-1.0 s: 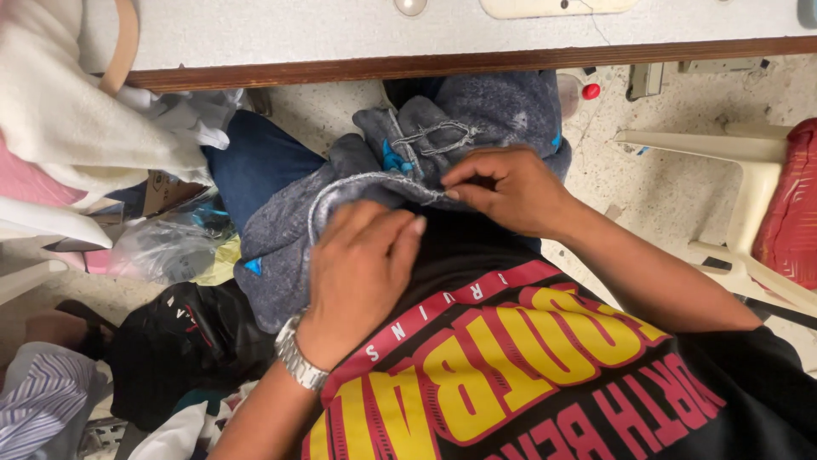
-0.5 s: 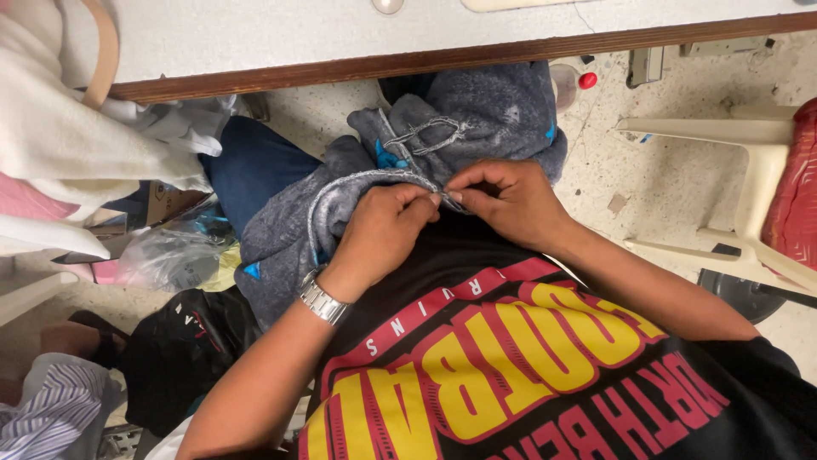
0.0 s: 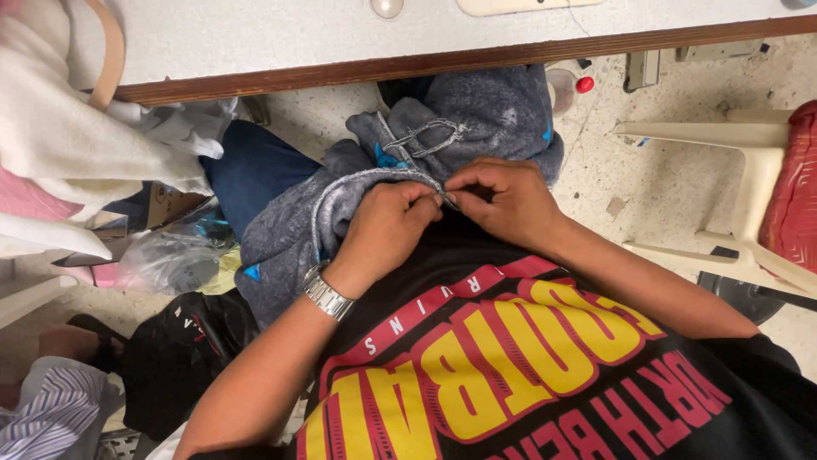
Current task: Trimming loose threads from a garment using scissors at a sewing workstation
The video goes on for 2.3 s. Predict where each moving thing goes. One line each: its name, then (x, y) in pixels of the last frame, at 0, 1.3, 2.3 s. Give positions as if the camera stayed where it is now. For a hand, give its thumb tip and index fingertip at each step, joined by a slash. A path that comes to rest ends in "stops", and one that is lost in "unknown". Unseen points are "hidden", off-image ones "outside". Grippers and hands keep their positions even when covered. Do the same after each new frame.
grey fleece garment with blue patches: (396, 166) (394, 161) (438, 149)
left hand: (437, 201)/(445, 206) (418, 194)/(411, 194) (446, 185)/(441, 185)
right hand: (450, 194)/(447, 186) (436, 175)/(435, 176) (472, 181)/(471, 181)

